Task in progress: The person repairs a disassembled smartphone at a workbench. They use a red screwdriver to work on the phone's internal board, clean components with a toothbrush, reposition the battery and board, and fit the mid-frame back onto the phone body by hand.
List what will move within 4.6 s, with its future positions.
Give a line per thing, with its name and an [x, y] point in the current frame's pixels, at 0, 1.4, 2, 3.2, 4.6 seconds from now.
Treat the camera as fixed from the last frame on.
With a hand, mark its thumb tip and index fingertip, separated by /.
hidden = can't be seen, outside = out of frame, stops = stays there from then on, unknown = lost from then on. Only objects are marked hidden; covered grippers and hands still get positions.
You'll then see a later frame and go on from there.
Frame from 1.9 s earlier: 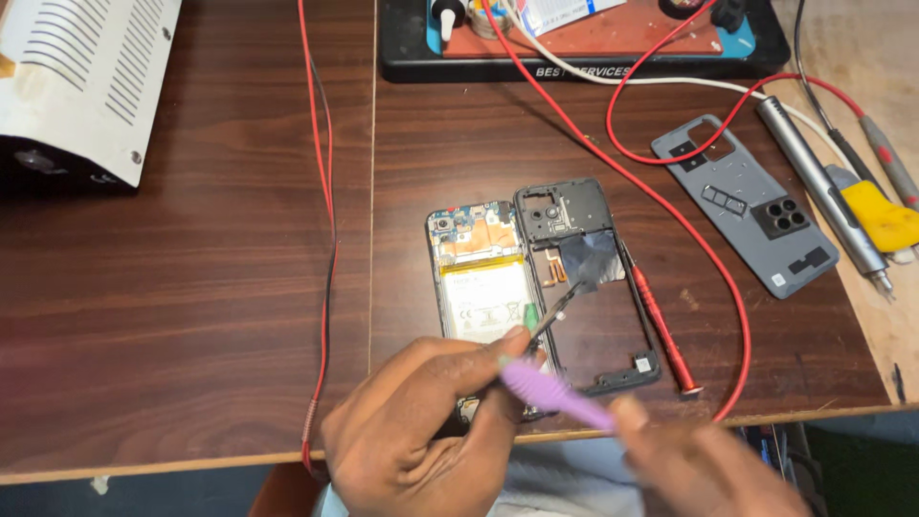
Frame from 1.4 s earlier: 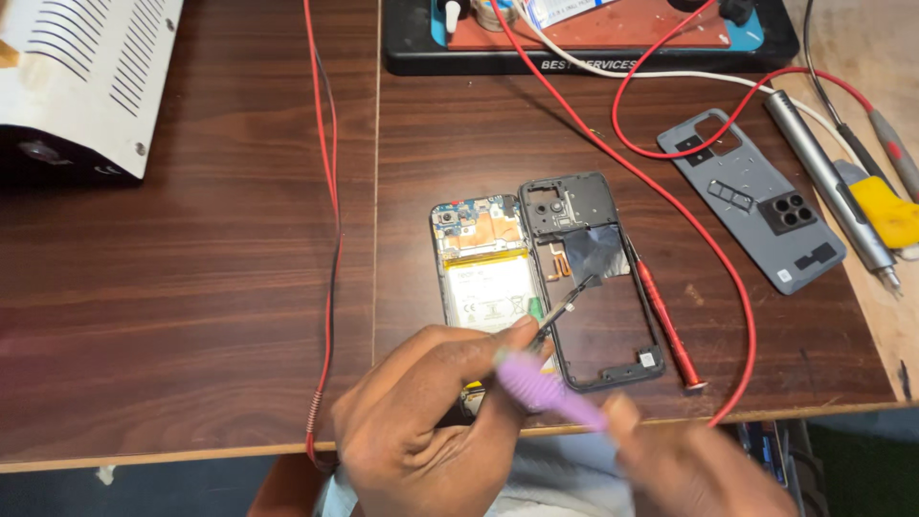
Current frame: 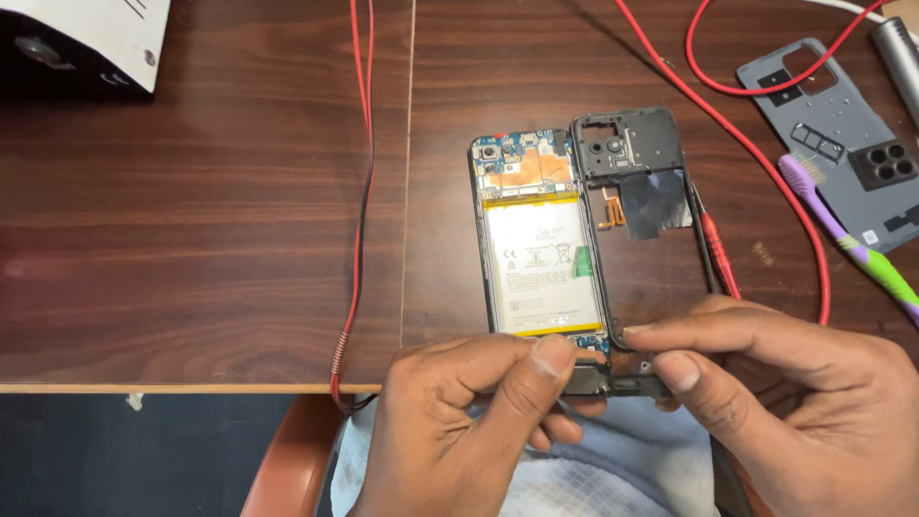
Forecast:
small phone speaker cover piece: [610, 378] [545, 353] [555, 353] [542, 355] [552, 365]
left hand: [561, 352]/[589, 362] [500, 374]/[496, 353] [525, 374]/[509, 364] [518, 382]/[500, 355] [520, 388]/[516, 366]
right hand: [669, 367]/[643, 334] [597, 381]/[578, 347] [615, 379]/[619, 342] [608, 368]/[582, 342] [611, 401]/[603, 350]

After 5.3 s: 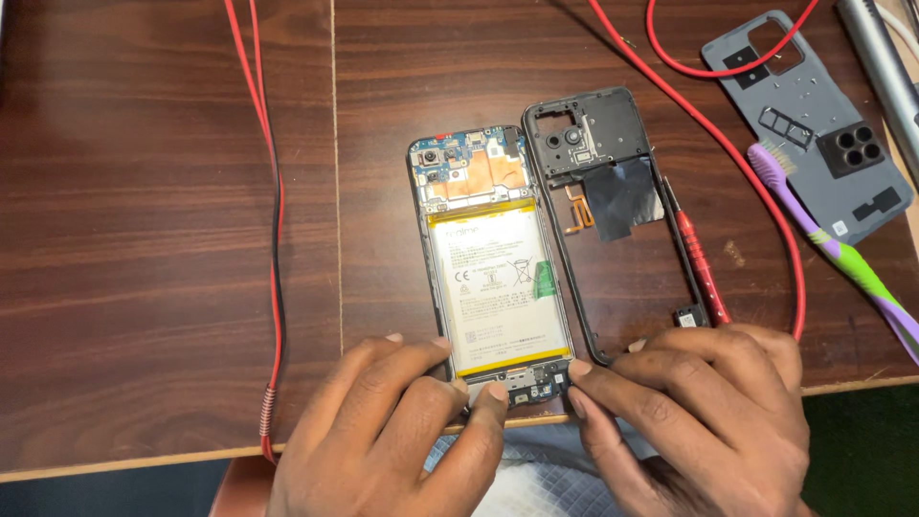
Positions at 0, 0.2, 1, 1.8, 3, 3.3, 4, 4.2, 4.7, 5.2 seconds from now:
phone body with exposed battery: [488, 266] [488, 265] [483, 294] [510, 387] outside outside outside outside outside outside
small phone speaker cover piece: [520, 383] [519, 385] [521, 415] [617, 478] [699, 467] [698, 466] [664, 480] [655, 483] [607, 479] [605, 488]
left hand: [493, 414]/[487, 396] [490, 420]/[491, 402] [493, 440]/[491, 427] [553, 503]/[553, 482] outside/[641, 433] outside/[637, 443] outside/[608, 440] outside/[579, 438] [596, 497]/[570, 447] [575, 486]/[566, 464]
right hand: [579, 393]/[587, 362] [572, 411]/[591, 374] [592, 456]/[628, 434] [630, 465]/[606, 418] [651, 476]/[667, 475] [646, 471]/[669, 476] [646, 463]/[633, 467] [688, 475]/[625, 448] [672, 490]/[622, 455] [670, 496]/[619, 461]

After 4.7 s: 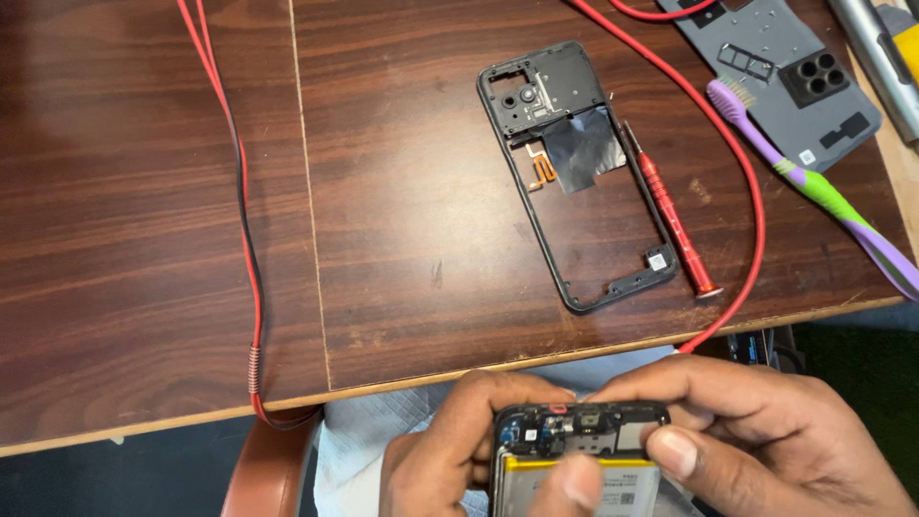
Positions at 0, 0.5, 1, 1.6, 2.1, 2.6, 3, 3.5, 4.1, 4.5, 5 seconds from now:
phone body with exposed battery: [574, 495] [582, 498] [557, 499] [548, 497] [586, 492] [584, 468] [491, 378] [464, 329] [453, 311] [428, 273] [429, 259]
black phone mid-frame: [576, 175] [576, 175] [576, 175] [576, 175] [576, 175] [576, 175] [576, 175] [576, 175] [576, 175] [573, 176] [542, 214]
red screwdriver: [666, 210] [666, 210] [666, 210] [666, 210] [666, 210] [666, 210] [666, 210] [666, 210] [666, 210] [734, 147] [708, 146]
small phone speaker cover piece: [596, 428] [595, 437] [564, 433] [549, 423] [588, 428] [602, 407] [660, 357] [566, 487] [549, 444] [535, 353] [516, 345]
left hand: [579, 440]/[558, 400] [561, 434]/[556, 418] [531, 432]/[526, 414] [523, 421]/[515, 414] [557, 432]/[546, 428] [574, 461]/[555, 394] [126, 318]/[367, 250] [247, 390]/[468, 194] [300, 307]/[472, 199] [274, 264]/[402, 176] [297, 231]/[423, 156]
right hand: [661, 434]/[614, 408] [659, 441]/[612, 414] [654, 455]/[582, 416] [635, 434]/[556, 401] [637, 432]/[601, 404] [661, 397]/[623, 374] [655, 381]/[619, 290] [579, 494]/[557, 381] [558, 407]/[533, 359] [579, 316]/[602, 262] [648, 303]/[652, 289]

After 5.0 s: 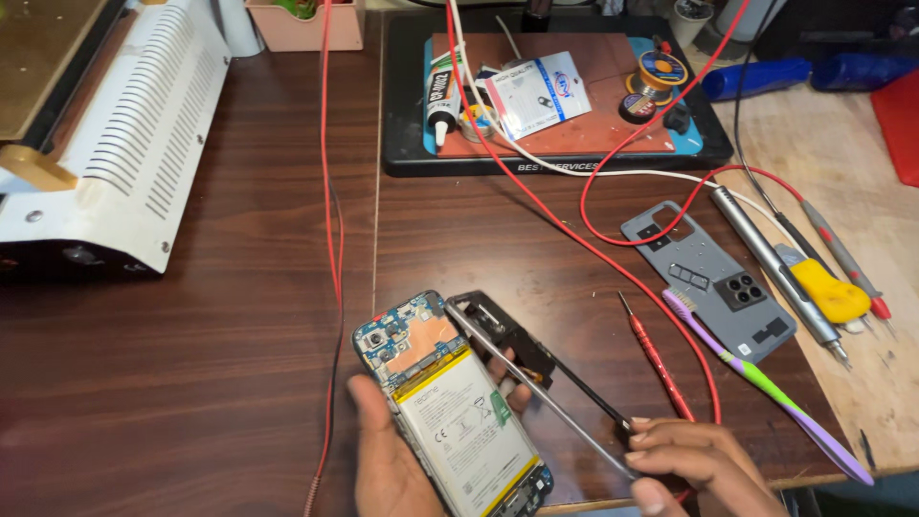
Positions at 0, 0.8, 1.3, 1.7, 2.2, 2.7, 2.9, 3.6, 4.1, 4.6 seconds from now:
phone body with exposed battery: [449, 412] [420, 407] [417, 396] [417, 405] [451, 420] [333, 418] [332, 408] [343, 434] outside outside
black phone mid-frame: [543, 382] [601, 370] [569, 443] [562, 454] [577, 459] [487, 459] [482, 442] [505, 465] outside outside
small phone speaker cover piece: [520, 500] [489, 501] hidden hidden hidden hidden hidden hidden hidden hidden
left hand: [349, 382]/[451, 327] [435, 394]/[428, 325] [477, 492]/[461, 322] outside/[464, 306] outside/[486, 341] [332, 388]/[397, 311] [315, 374]/[378, 298] [369, 430]/[405, 318] outside/[477, 403] outside/[524, 434]
right hand: [640, 467]/[642, 453] [762, 432]/[715, 412] [726, 441]/[687, 446] [705, 445]/[694, 406] [604, 412]/[604, 384] [692, 316]/[692, 289] [768, 246]/[764, 220] [588, 232]/[574, 215] [590, 225]/[591, 218] unknown

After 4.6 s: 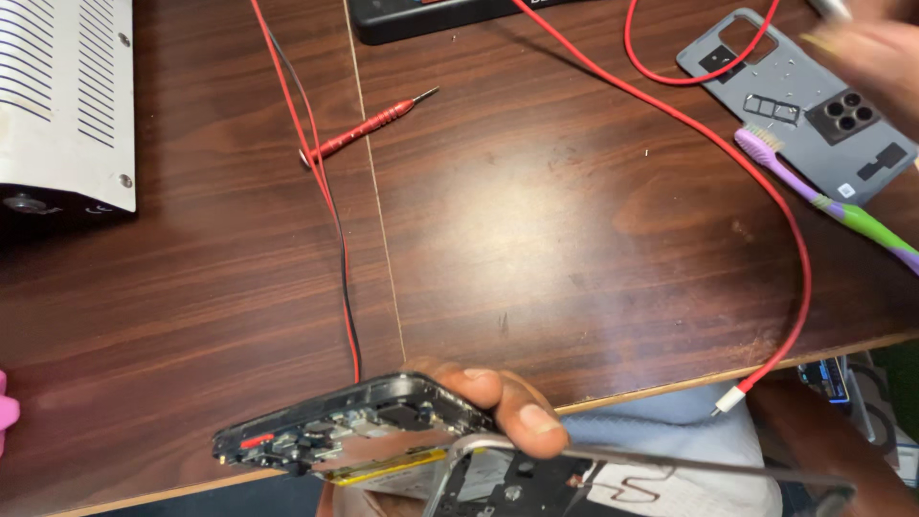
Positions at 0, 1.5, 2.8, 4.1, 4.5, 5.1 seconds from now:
phone body with exposed battery: [366, 452] [393, 387] stops
black phone mid-frame: [625, 488] [581, 372] [583, 378] [578, 385] stops
left hand: outside/[579, 321] [525, 497]/[454, 272] [509, 469]/[461, 272] [510, 479]/[467, 273] [504, 483]/[470, 274] [518, 489]/[474, 274]

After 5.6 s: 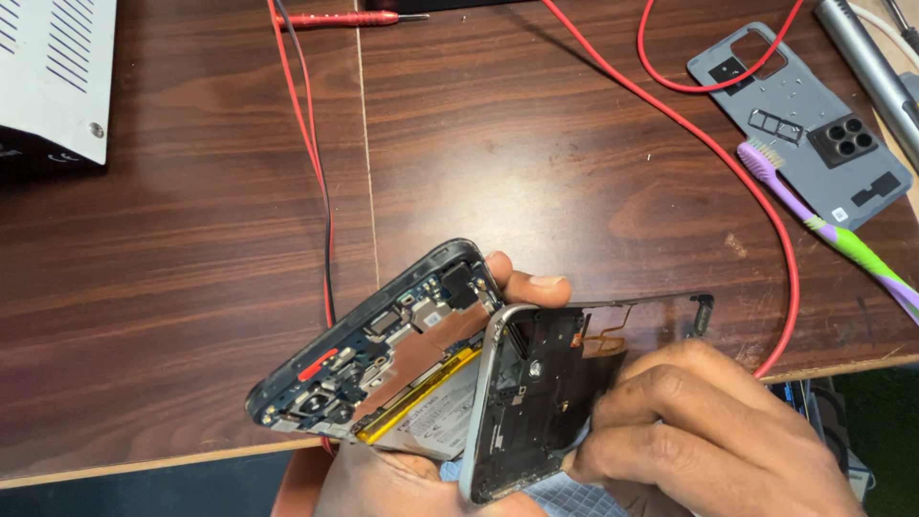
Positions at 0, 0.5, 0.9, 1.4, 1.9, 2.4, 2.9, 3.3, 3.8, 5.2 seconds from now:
phone body with exposed battery: [405, 388] [404, 389] [403, 386] [401, 381] [399, 380] [406, 368] [408, 283] [419, 243] [415, 258] [431, 263]
black phone mid-frame: [582, 389] [583, 389] [583, 388] [582, 379] [581, 374] [577, 356] [567, 276] [571, 203] [544, 192] [572, 200]
left hand: [536, 508]/[485, 271] [533, 508]/[482, 271] [539, 506]/[483, 269] [548, 480]/[481, 260] [530, 513]/[473, 255] [533, 501]/[465, 247] [535, 382]/[459, 199] [465, 236]/[457, 171] [462, 230]/[455, 178] [482, 242]/[473, 190]
right hand: [598, 502]/[592, 460] [593, 497]/[598, 463] [593, 493]/[592, 459] [600, 489]/[598, 448] [592, 474]/[597, 442] [577, 451]/[600, 430] [575, 356]/[583, 339] [571, 276]/[571, 261] [551, 256]/[552, 250] [549, 283]/[580, 242]

